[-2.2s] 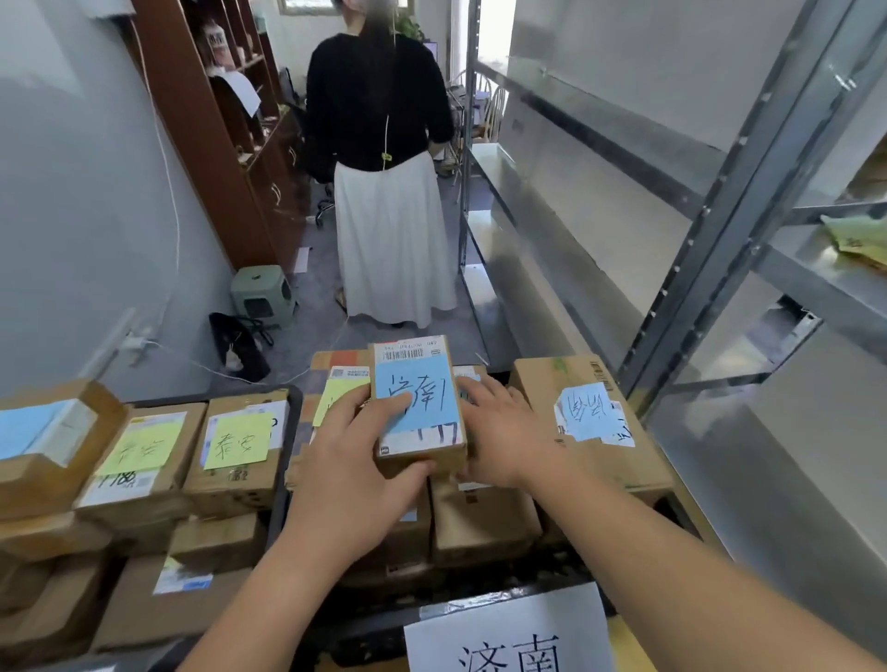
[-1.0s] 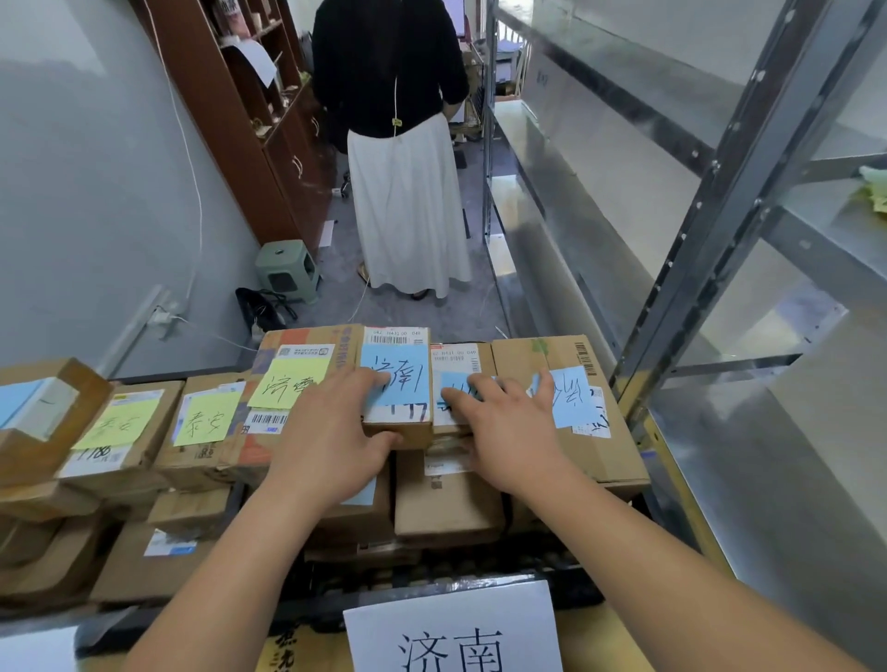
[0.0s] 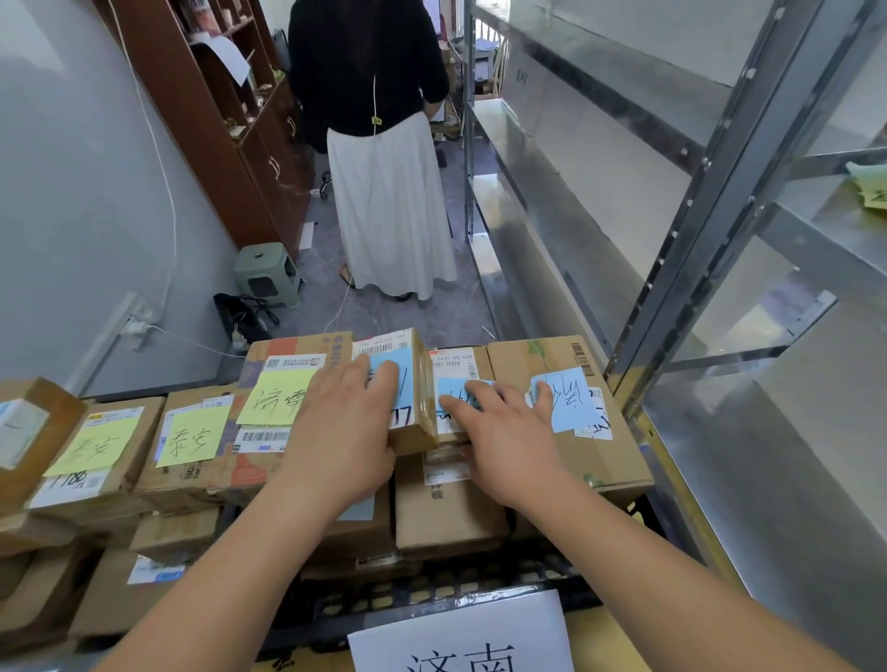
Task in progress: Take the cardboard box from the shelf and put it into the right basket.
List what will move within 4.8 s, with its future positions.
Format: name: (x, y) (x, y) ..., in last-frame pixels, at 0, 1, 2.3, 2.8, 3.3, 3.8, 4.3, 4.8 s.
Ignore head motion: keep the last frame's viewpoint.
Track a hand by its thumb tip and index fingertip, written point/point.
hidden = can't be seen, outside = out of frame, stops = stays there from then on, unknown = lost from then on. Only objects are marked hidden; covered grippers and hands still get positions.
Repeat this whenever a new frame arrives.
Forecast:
small cardboard box with blue 济南 note: (395, 388) (373, 369) (379, 364) (406, 354) (415, 368) (396, 372) (384, 345) (274, 358)
large cardboard box with red tape and yellow note: (281, 402) (275, 414) (264, 421) (253, 429) (253, 420) (264, 416) (270, 412) (318, 434)
left hand: (388, 443)/(393, 382) (392, 419)/(415, 382) (433, 451)/(412, 363) (417, 456)/(408, 365) (391, 457)/(386, 378) (404, 448)/(389, 387) (397, 399)/(384, 337) (271, 421)/(260, 353)
right hand: (469, 437)/(443, 387) (472, 438)/(444, 387) (458, 449)/(455, 375) (458, 474)/(472, 395) (441, 478)/(458, 397) (414, 453)/(429, 366) (449, 449)/(456, 378) (455, 458)/(456, 381)

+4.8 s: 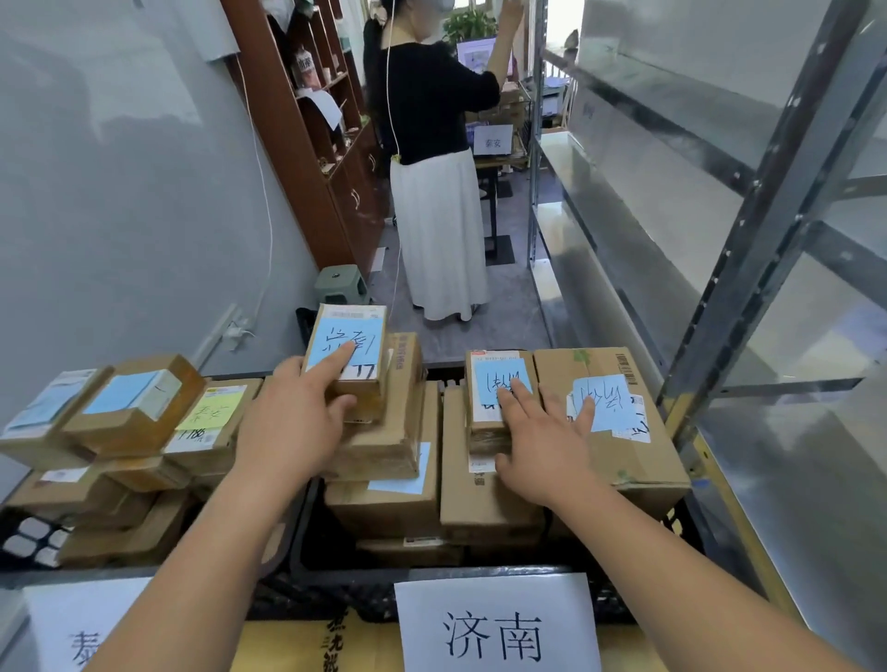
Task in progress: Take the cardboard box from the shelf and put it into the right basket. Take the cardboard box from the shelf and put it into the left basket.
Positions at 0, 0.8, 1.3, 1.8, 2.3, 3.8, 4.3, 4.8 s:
left hand: (347, 392)/(342, 338) (359, 416)/(328, 337) (482, 559)/(494, 457) outside unknown
right hand: (497, 448)/(502, 379) (467, 451)/(481, 378) (512, 540)/(554, 451) outside unknown

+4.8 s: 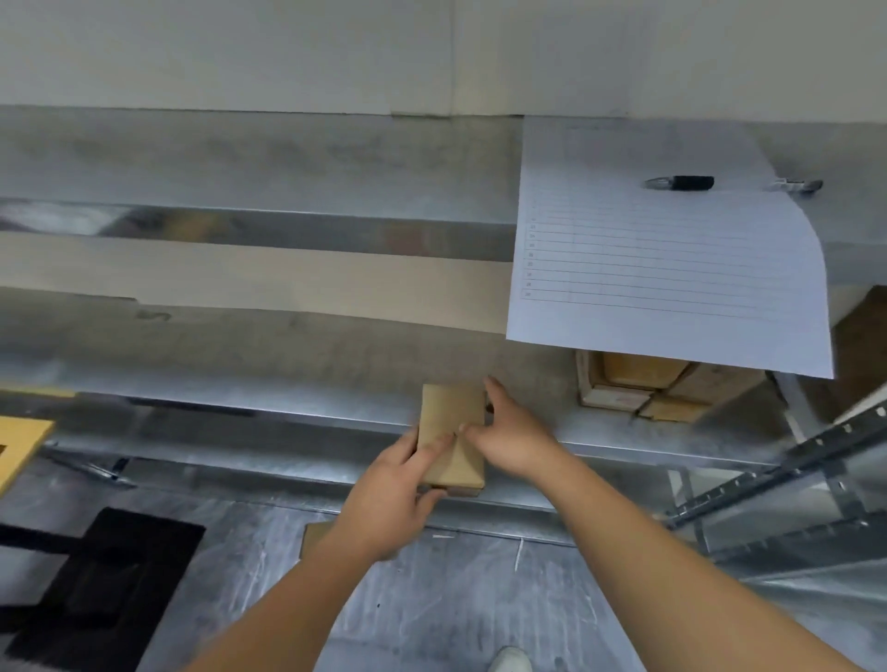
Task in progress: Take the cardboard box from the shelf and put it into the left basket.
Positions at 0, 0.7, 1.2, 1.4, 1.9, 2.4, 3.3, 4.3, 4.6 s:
small cardboard box with yellow 泰安 note: (452, 434) (85, 508) outside outside outside outside hidden hidden hidden
left hand: (444, 492)/(451, 433) (139, 495)/(97, 431) outside outside outside outside unknown
right hand: (461, 424)/(483, 372) (220, 525)/(192, 506) outside outside outside outside unknown

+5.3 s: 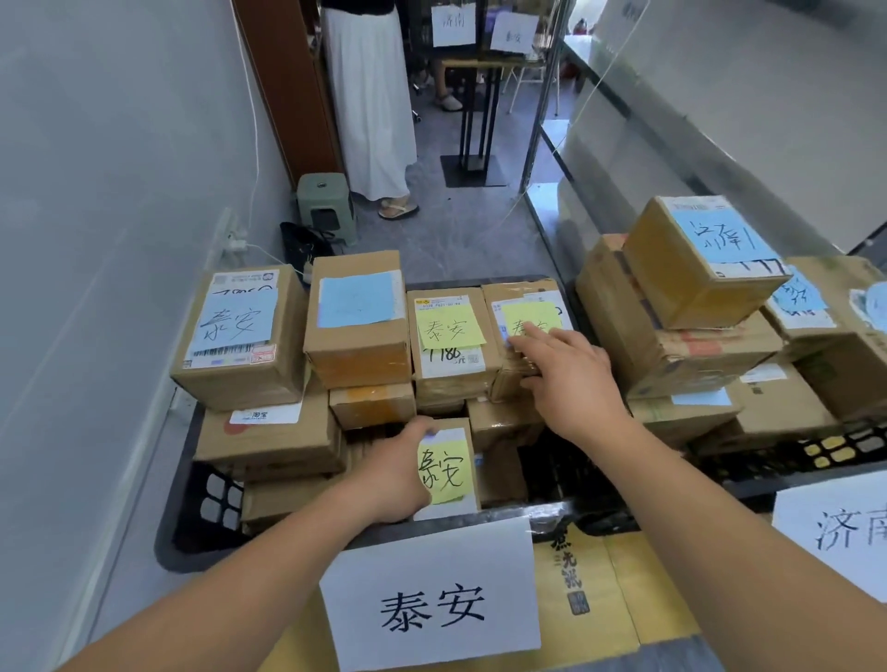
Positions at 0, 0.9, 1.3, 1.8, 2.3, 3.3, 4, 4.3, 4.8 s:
small cardboard box with yellow 泰安 note: (443, 471) (450, 451) (452, 451) (470, 479) stops
left hand: (423, 494)/(437, 426) (460, 494)/(441, 414) (464, 480)/(438, 410) (517, 498)/(501, 414) outside unknown
right hand: (533, 374)/(510, 332) (545, 390)/(520, 358) (519, 409)/(519, 349) (573, 487)/(588, 413) outside unknown

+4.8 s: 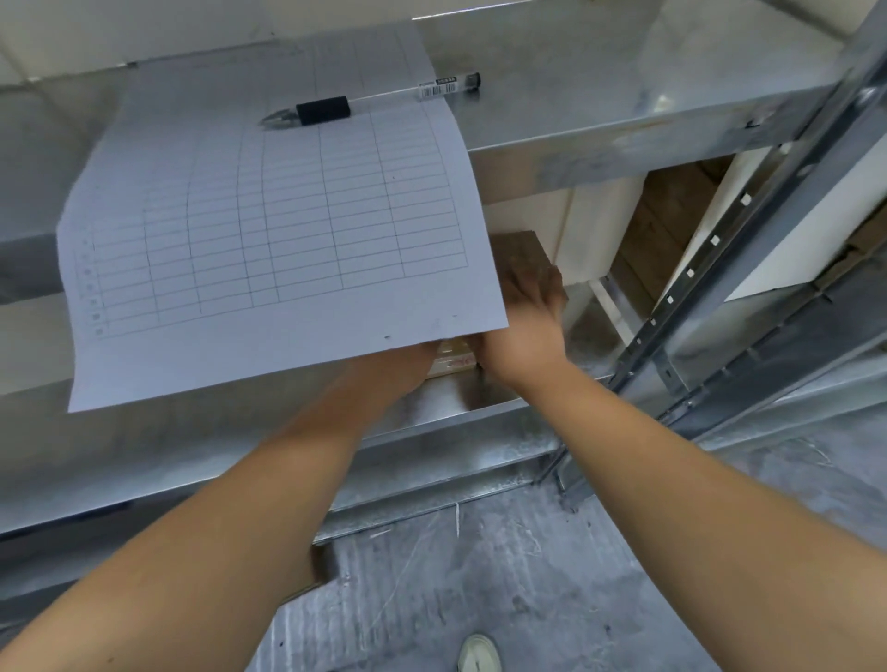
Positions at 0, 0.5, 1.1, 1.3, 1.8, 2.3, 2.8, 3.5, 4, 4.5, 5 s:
yellow-taped box with yellow 泰安 note: (405, 373) (349, 412) outside outside hidden hidden hidden hidden hidden hidden hidden
left hand: (443, 327)/(461, 330) (363, 463)/(338, 420) outside outside unknown
right hand: (469, 331)/(470, 278) (378, 473)/(377, 401) outside/(48, 560) outside outside unknown

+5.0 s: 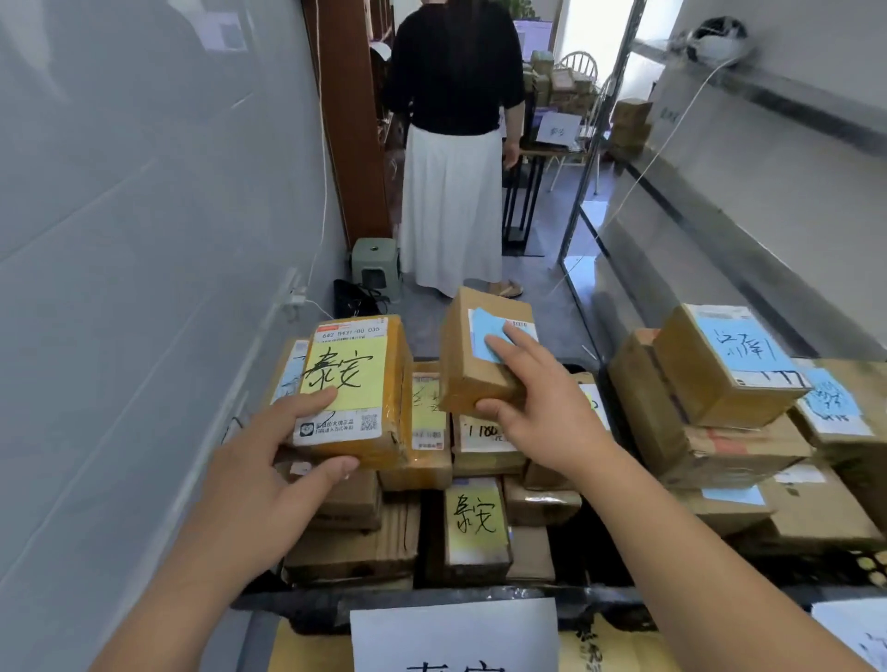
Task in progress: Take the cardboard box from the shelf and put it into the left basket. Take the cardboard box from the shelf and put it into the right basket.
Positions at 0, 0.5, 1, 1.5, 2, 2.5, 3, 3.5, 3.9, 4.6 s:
yellow-taped box with yellow 泰安 note: (352, 388) (416, 377) (421, 383) (403, 389) (415, 393) (439, 433) hidden hidden hidden hidden
cardboard box with blank blue note: (488, 351) (571, 380) (574, 382) (576, 380) (573, 383) (570, 389) (570, 389) hidden hidden hidden
left hand: (353, 468)/(339, 398) (413, 426)/(402, 372) (415, 426)/(406, 375) (396, 432)/(394, 384) (432, 447)/(423, 380) (650, 597)/(642, 487) outside unknown
right hand: (481, 403)/(492, 337) (564, 426)/(570, 365) (571, 435)/(572, 367) (570, 435)/(570, 372) (567, 456)/(562, 392) (719, 588)/(733, 490) outside unknown

